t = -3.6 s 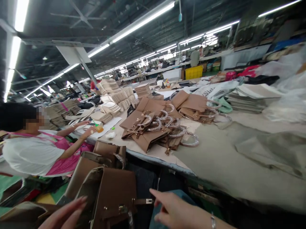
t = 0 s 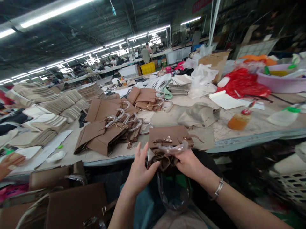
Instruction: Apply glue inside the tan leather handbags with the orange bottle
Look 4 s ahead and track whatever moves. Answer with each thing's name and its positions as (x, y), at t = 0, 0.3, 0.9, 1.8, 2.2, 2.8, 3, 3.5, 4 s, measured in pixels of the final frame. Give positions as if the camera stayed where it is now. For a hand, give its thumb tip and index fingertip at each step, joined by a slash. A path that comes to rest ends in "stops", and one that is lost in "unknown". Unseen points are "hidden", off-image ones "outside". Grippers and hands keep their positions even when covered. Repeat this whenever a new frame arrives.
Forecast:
tan leather handbag with plastic-wrapped handles: (168, 145) (165, 148) (160, 142) (160, 142) (160, 143) (155, 145) (154, 145) (151, 145) (154, 144)
right hand: (177, 159)/(164, 153) (176, 156)/(172, 155) (179, 172)/(174, 165) (164, 167)/(165, 154) (170, 159)/(170, 153) (165, 162)/(163, 156) (163, 163)/(160, 156) (162, 176)/(155, 168) (176, 167)/(179, 155)

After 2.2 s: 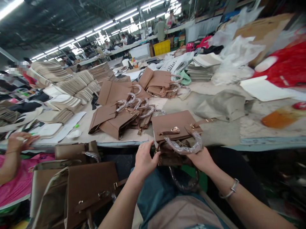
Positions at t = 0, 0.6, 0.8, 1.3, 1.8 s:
tan leather handbag with plastic-wrapped handles: (176, 134) (168, 135) stops
left hand: (162, 154)/(159, 147) (175, 160)/(180, 165) (175, 160)/(181, 158) (172, 147)/(175, 146) (173, 149)/(178, 149)
right hand: (184, 151)/(183, 145) (177, 153)/(175, 147) (176, 154)/(173, 147) (175, 168)/(168, 159) (192, 162)/(195, 149)

